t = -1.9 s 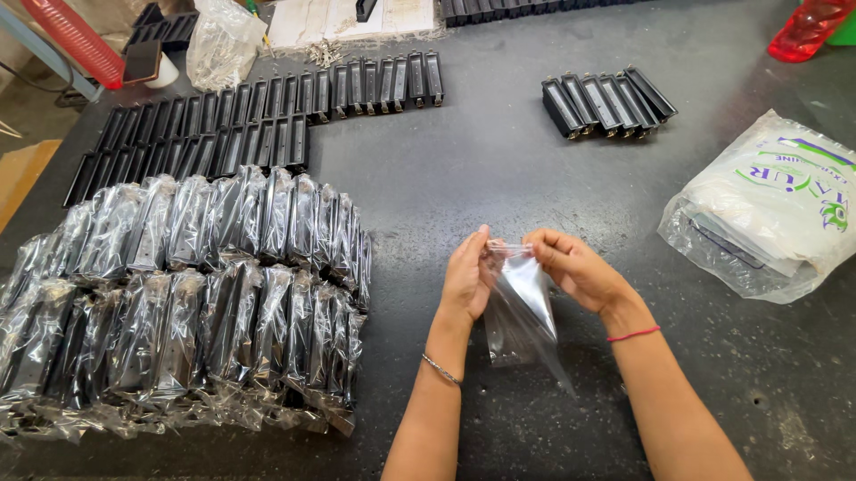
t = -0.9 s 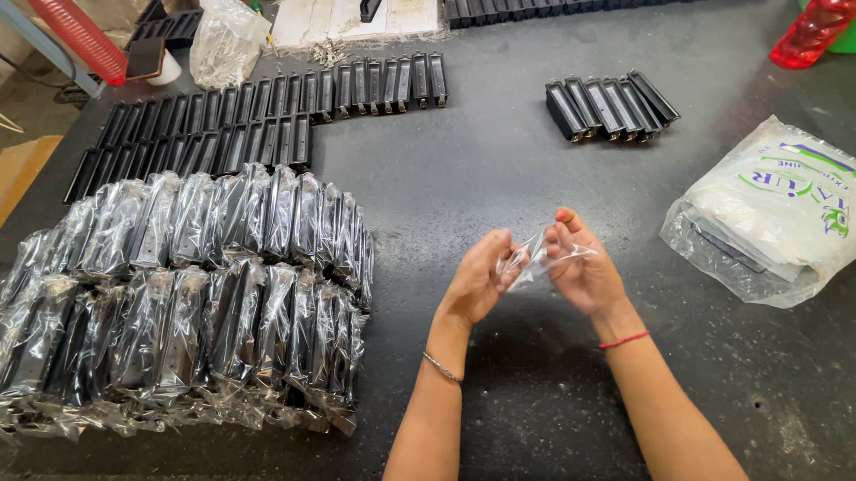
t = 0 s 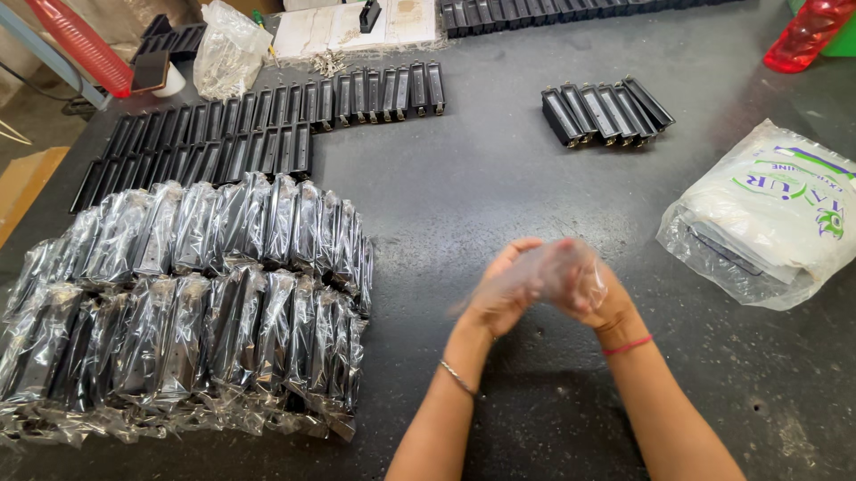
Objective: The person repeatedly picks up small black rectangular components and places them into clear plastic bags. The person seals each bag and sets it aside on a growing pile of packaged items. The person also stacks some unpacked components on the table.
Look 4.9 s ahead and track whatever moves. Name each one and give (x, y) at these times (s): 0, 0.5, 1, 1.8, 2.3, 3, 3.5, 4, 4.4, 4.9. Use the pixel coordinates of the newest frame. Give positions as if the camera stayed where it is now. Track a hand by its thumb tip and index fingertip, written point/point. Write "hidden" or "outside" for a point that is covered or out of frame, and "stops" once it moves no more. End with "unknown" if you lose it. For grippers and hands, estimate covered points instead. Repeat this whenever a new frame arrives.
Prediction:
clear plastic bag: (546, 278) (604, 242) (537, 269) (463, 249) (451, 245) (451, 226) (450, 226) (458, 242) stops
black rectangular component: (560, 118) (560, 118) (560, 118) (560, 118) (560, 118) (560, 118) (557, 135) (593, 224) (578, 227) (560, 248)
black rectangular component: (579, 112) (579, 112) (579, 112) (579, 112) (579, 112) (579, 112) (577, 122) (622, 207) (623, 210) (627, 218)
black rectangular component: (598, 114) (598, 114) (598, 114) (598, 114) (598, 114) (598, 114) (594, 119) (589, 154) stops
left hand: (543, 262)/(545, 245) (599, 311)/(593, 308) (493, 250)/(492, 246) (432, 232)/(415, 217) (500, 260)/(498, 229) (482, 237)/(485, 223) (482, 237)/(485, 220) (483, 237)/(488, 223) (485, 231)/(487, 223) (490, 231)/(490, 220)
right hand: (565, 282)/(557, 250) (572, 226)/(593, 202) (504, 287)/(513, 228) (491, 302)/(502, 237) (510, 288)/(505, 249) (554, 156)/(561, 120) (559, 164)/(563, 151) (608, 267)/(612, 252) (583, 254)/(595, 251) (597, 240)/(594, 248)

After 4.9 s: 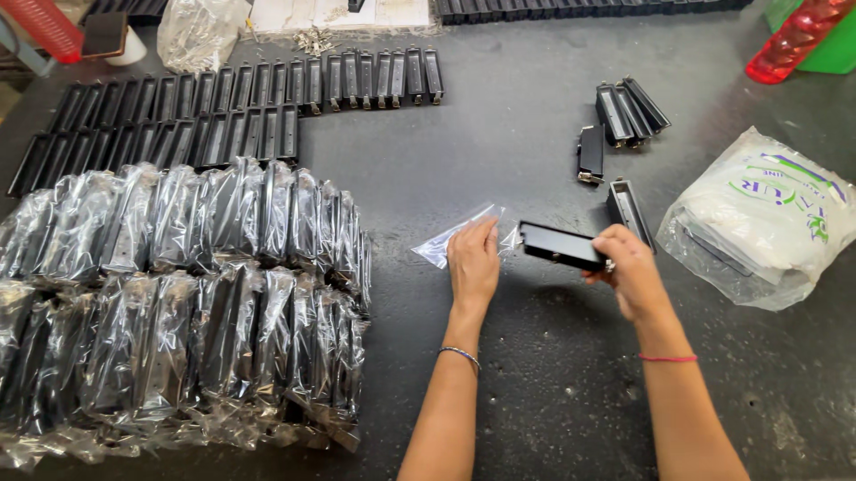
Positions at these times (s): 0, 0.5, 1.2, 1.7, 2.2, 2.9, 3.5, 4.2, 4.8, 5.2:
clear plastic bag: (457, 238) (470, 242) (448, 252) (455, 252) (501, 231) (496, 211) (525, 217) (513, 213) (546, 212) (520, 215)
black rectangular component: (562, 247) (527, 257) (529, 262) (525, 265) (523, 257) (527, 224) (537, 226) (522, 226) (545, 215) (521, 221)
left hand: (494, 228)/(493, 217) (509, 234)/(507, 219) (484, 230)/(483, 218) (490, 233)/(492, 216) (516, 240)/(517, 221) (509, 238)/(507, 229) (540, 254)/(538, 246) (523, 259)/(520, 252) (536, 267)/(537, 257) (550, 257)/(550, 247)
right hand: (600, 241)/(597, 248) (556, 258)/(553, 263) (567, 255)/(562, 263) (557, 260)/(556, 266) (549, 257)/(545, 263) (561, 249)/(552, 252) (565, 246)/(553, 246) (552, 251)/(547, 252) (565, 244)/(562, 239) (545, 254)/(541, 253)

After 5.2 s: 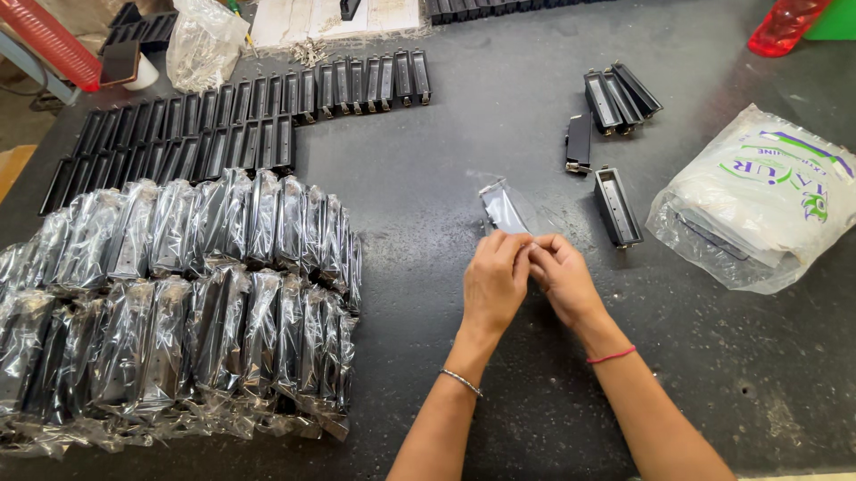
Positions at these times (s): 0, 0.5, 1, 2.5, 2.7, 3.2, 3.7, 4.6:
clear plastic bag: (502, 208) (510, 206) (510, 209) (509, 289) (511, 285) (497, 297) (494, 298) (521, 231)
black rectangular component: (504, 214) (514, 216) (518, 213) (481, 299) (485, 295) (493, 303) (491, 305) (528, 244)
left hand: (528, 248)/(528, 238) (496, 243)/(493, 229) (549, 266)/(561, 250) (502, 278)/(497, 263) (505, 304)/(492, 279) (490, 245)/(446, 240) (495, 249)/(482, 258) (457, 226)/(424, 199)
right hand: (533, 245)/(529, 245) (542, 241)/(535, 242) (547, 260)/(540, 244) (535, 290)/(517, 288) (558, 262)/(543, 259) (581, 236)/(569, 229) (553, 248)/(543, 243) (552, 237)/(546, 227)

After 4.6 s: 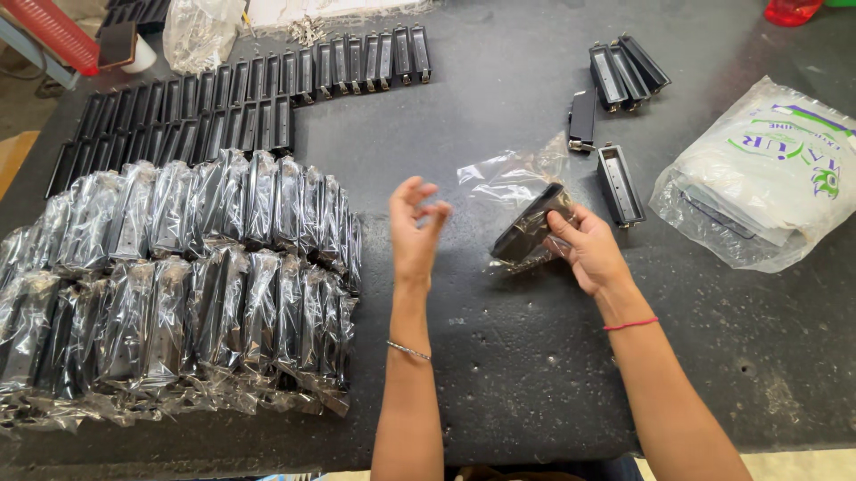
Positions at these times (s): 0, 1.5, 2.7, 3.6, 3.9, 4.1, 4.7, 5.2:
clear plastic bag: (522, 211) (503, 264) (531, 238) (545, 238) (548, 238) (552, 234) (539, 236) (544, 235)
black rectangular component: (528, 224) (505, 270) (525, 246) (540, 246) stops
left hand: (455, 206)/(423, 179) (516, 231)/(482, 208) (533, 234)/(522, 221) (538, 242)/(540, 219) (537, 245)/(549, 218) (535, 243)/(550, 218) (527, 237)/(532, 215) (535, 244)/(538, 217)
right hand: (553, 216)/(547, 207) (527, 247)/(510, 236) (580, 207)/(567, 212) (559, 220)/(547, 211) (556, 218)/(550, 208) (557, 216)/(549, 210) (553, 238)/(538, 216) (554, 226)/(541, 220)

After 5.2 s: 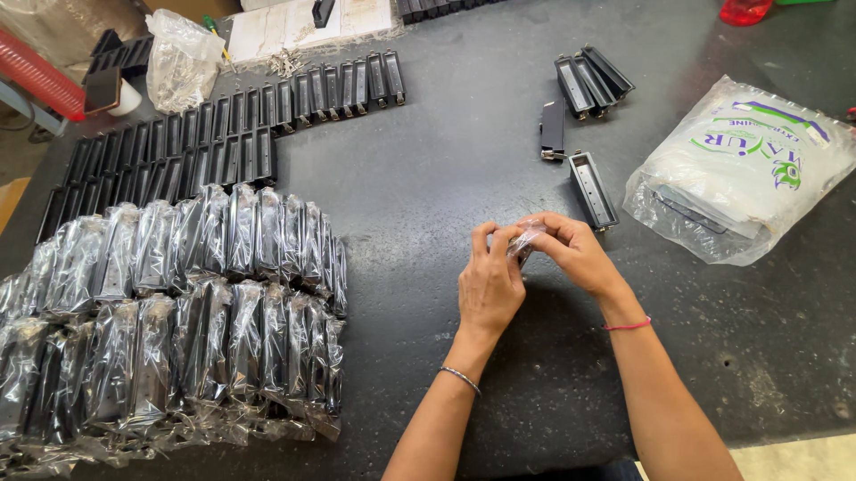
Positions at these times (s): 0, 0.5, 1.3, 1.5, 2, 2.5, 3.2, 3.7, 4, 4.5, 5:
clear plastic bag: (522, 246) (528, 245) (524, 254) (524, 254) (525, 243) (522, 220) (310, 211) (44, 341) (56, 334) hidden hidden
black rectangular component: (519, 253) (525, 251) (523, 259) (524, 259) (523, 247) (522, 222) (310, 211) (44, 341) (56, 334) hidden hidden
left hand: (513, 256)/(512, 229) (517, 253)/(523, 231) (519, 255)/(516, 232) (522, 256)/(513, 229) (515, 255)/(508, 228) (520, 235)/(500, 210) (346, 249)/(304, 214) (96, 331)/(53, 308) (94, 345)/(61, 305) (350, 269)/(330, 235) (496, 247)/(492, 228)
right hand: (531, 236)/(518, 231) (529, 229)/(525, 221) (534, 238)/(522, 229) (534, 236)/(525, 227) (542, 229)/(541, 222) (525, 214)/(527, 209) (517, 201)/(507, 190) (526, 205)/(513, 213) (527, 209)/(513, 217) (518, 226)/(509, 231) (581, 209)/(613, 178)

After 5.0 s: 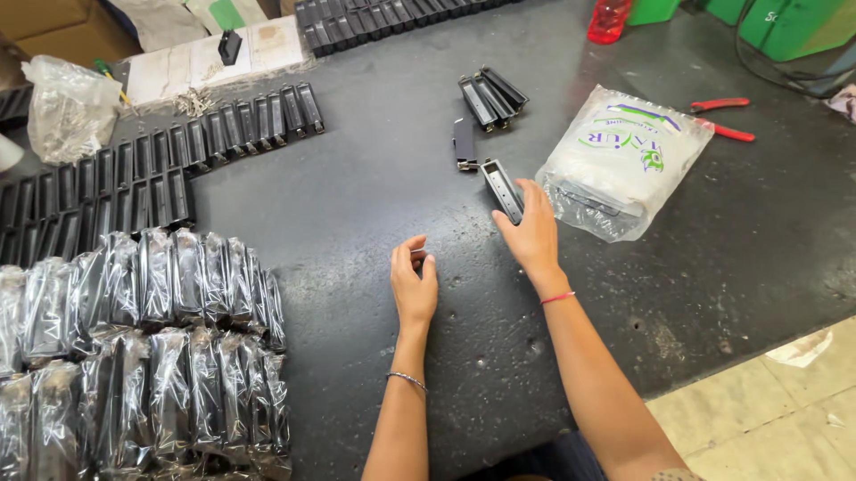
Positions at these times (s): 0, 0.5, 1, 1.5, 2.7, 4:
black rectangular component: (503, 192) (398, 253) (402, 266) (402, 267) (400, 272) (406, 265)
black rectangular component: (464, 143) (464, 143) (460, 144) (426, 221) (413, 254) (413, 254)
bunch of three black rectangular components: (492, 99) (492, 99) (492, 99) (492, 99) (485, 98) (438, 228)
left hand: (429, 257)/(422, 240) (377, 242)/(362, 231) (370, 240)/(367, 225) (367, 237)/(370, 224) stops
right hand: (498, 211)/(519, 179) (408, 272)/(410, 238) (455, 144)/(474, 131) (434, 237)/(438, 230) (477, 138)/(473, 112) (458, 280)/(449, 263)

